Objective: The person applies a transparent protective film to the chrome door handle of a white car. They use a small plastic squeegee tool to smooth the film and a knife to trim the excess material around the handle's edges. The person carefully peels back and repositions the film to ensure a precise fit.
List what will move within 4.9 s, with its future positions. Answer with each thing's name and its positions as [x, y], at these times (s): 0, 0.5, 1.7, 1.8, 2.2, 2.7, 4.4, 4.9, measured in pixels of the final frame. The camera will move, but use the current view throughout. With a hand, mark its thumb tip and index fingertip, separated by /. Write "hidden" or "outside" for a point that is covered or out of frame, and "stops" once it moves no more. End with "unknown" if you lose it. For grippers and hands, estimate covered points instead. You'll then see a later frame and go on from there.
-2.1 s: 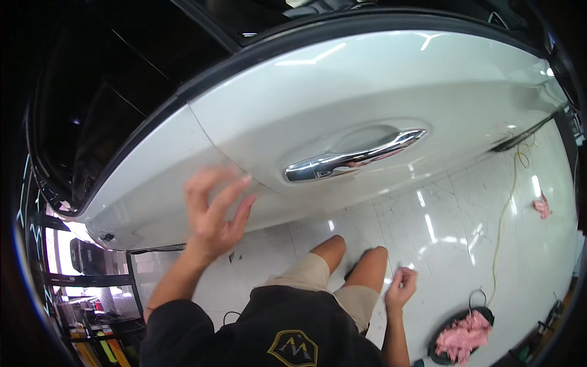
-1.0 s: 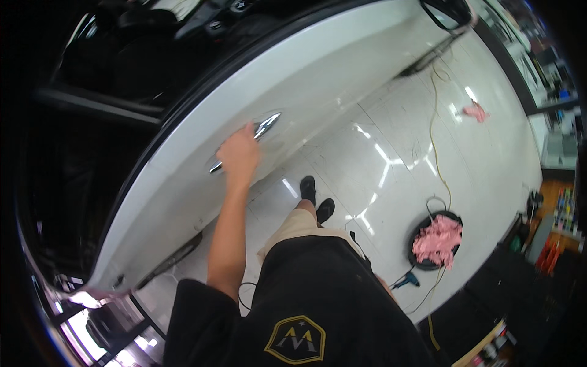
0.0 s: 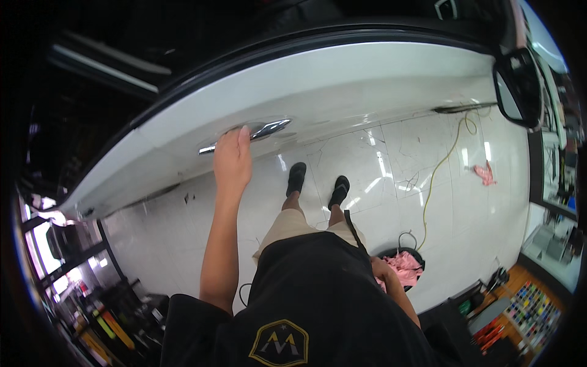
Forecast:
slim metal knife: hidden hidden [307, 36] [306, 38] [296, 41] hidden hidden hidden
left hand: [245, 130]/[246, 138] [249, 129]/[250, 133] [253, 134]/[253, 132] [253, 135]/[253, 133] [250, 135]/[250, 133] [253, 124]/[253, 131] [260, 128]/[258, 134] [261, 127]/[258, 134]
right hand: [359, 268]/[361, 265] [388, 242]/[383, 244] [300, 46]/[298, 35] [300, 50]/[297, 37] [303, 47]/[298, 26] [300, 130]/[298, 126] [285, 146]/[271, 133] [285, 159]/[268, 140]

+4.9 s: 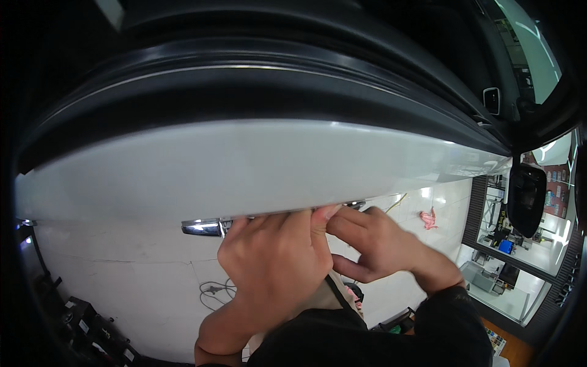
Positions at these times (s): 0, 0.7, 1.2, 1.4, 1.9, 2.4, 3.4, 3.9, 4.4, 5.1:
chrome door handle: [289, 225] [280, 243] [273, 240] [273, 237] [278, 236] [270, 235] [289, 225] [290, 230] [284, 218] [285, 210]
white car door: [307, 165] [307, 165] [307, 165] [307, 165] [307, 165] [307, 165] [307, 165] [307, 165] [298, 138] [312, 123]
left hand: [316, 208]/[307, 218] [292, 226]/[285, 220] [210, 232]/[251, 222] [208, 223]/[261, 230] [202, 222]/[247, 230] [191, 223]/[233, 232] [236, 209]/[280, 206] [232, 213]/[284, 215] [246, 206]/[274, 206] [226, 196]/[283, 199]
right hand: [335, 258]/[317, 228] [382, 281]/[357, 275] [378, 281]/[352, 275] [371, 275]/[344, 266] [350, 237]/[347, 226] [346, 226]/[347, 205] [351, 233]/[347, 206] [371, 223]/[350, 201] [360, 214]/[356, 207] [362, 207]/[359, 200]

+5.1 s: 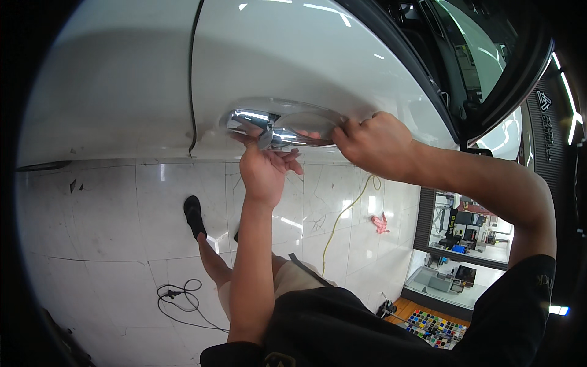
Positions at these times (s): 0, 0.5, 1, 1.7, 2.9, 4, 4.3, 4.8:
chrome door handle: [298, 139] [300, 137] [306, 145] [279, 147] [257, 139] [296, 161] stops
white car door: [326, 78] [330, 76] [334, 93] [306, 105] stops
small blue-tipped squeegee: hidden hidden hidden hidden [363, 258] [360, 152] [359, 146] [361, 146]
left hand: [246, 125]/[297, 131] [252, 123]/[298, 132] [250, 132]/[295, 135] [233, 137]/[259, 134] [218, 131]/[240, 129] [225, 139]/[283, 144] stops
right hand: [356, 144]/[354, 136] [356, 142]/[355, 134] [370, 217]/[367, 211] [328, 293]/[327, 287] [372, 257]/[362, 260] [385, 164]/[372, 140] [385, 162]/[375, 139] [396, 162]/[379, 140]

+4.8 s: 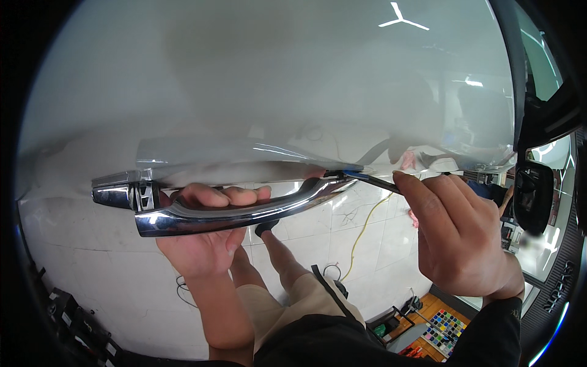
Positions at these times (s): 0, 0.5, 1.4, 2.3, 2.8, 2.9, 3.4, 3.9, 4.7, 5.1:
chrome door handle: [252, 215] [252, 214] [250, 212] [247, 214] [244, 215] [243, 215] [242, 213] [243, 210] [259, 203] [257, 205]
small blue-tipped squeegee: [376, 182] [368, 187] [392, 195] [384, 188] [380, 187] [380, 187] [384, 184] [382, 183] [395, 173] [391, 174]
left hand: [148, 192]/[214, 201] [150, 192]/[214, 202] [149, 196]/[216, 198] [147, 193]/[215, 199] [144, 192]/[212, 200] [145, 192]/[212, 199] [141, 197]/[212, 199] [147, 200]/[212, 194] [159, 190]/[222, 184] [156, 193]/[223, 189]
right hand: [435, 214]/[411, 177] [421, 232]/[397, 181] [423, 221]/[423, 186] [414, 211]/[412, 182] [415, 221]/[407, 181] [416, 223]/[408, 180] [417, 209]/[410, 175] [406, 219]/[409, 177] [422, 186]/[418, 173] [420, 185]/[417, 172]

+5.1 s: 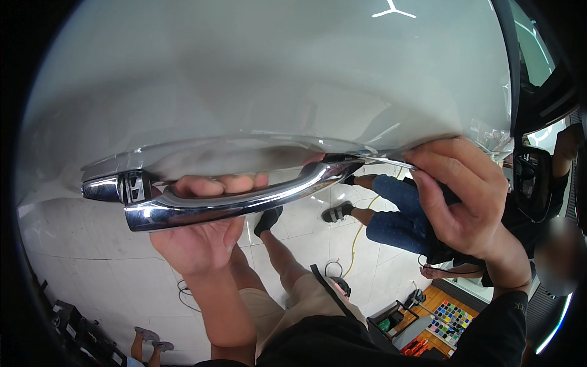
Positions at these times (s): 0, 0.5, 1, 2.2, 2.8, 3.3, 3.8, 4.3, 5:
chrome door handle: [246, 204] [243, 207] [240, 207] [241, 211] [236, 210] [225, 156] [239, 152] [233, 160] [254, 185]
white car door: [298, 87] [298, 87] [298, 87] [298, 87] [298, 87] [298, 87] [326, 89] [322, 97] [296, 95]
small blue-tipped squeegee: [391, 162] [388, 164] [386, 164] [386, 166] [398, 201] hidden hidden hidden hidden
left hand: [140, 196]/[207, 187] [136, 196]/[203, 191] [135, 193]/[201, 192] [132, 193]/[203, 195] [136, 198]/[187, 199] [153, 165]/[186, 152] [170, 146]/[215, 140] [156, 161]/[197, 154] [167, 179]/[210, 175]
right hand: [423, 173]/[420, 159] [418, 176]/[414, 159] [414, 175]/[409, 159] [418, 177]/[413, 159] [424, 219]/[420, 198] [339, 313]/[337, 306] [323, 284]/[319, 279] [418, 220]/[415, 209] [498, 183]/[513, 154]

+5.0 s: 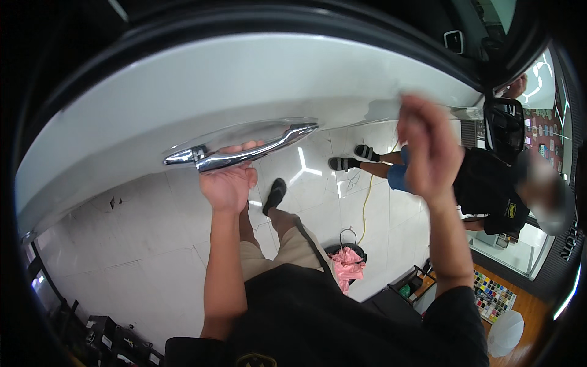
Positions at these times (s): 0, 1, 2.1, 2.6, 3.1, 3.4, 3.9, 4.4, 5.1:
chrome door handle: [257, 152] [249, 164] stops
left hand: [202, 159]/[229, 150] [182, 172]/[221, 154] stops
right hand: [396, 117]/[395, 97] [327, 126]/[325, 120] [326, 127]/[323, 121] [321, 126]/[318, 121] [325, 127]/[322, 119] [325, 128]/[323, 121] [324, 125]/[321, 121] [323, 127]/[322, 120] [320, 133]/[320, 128]

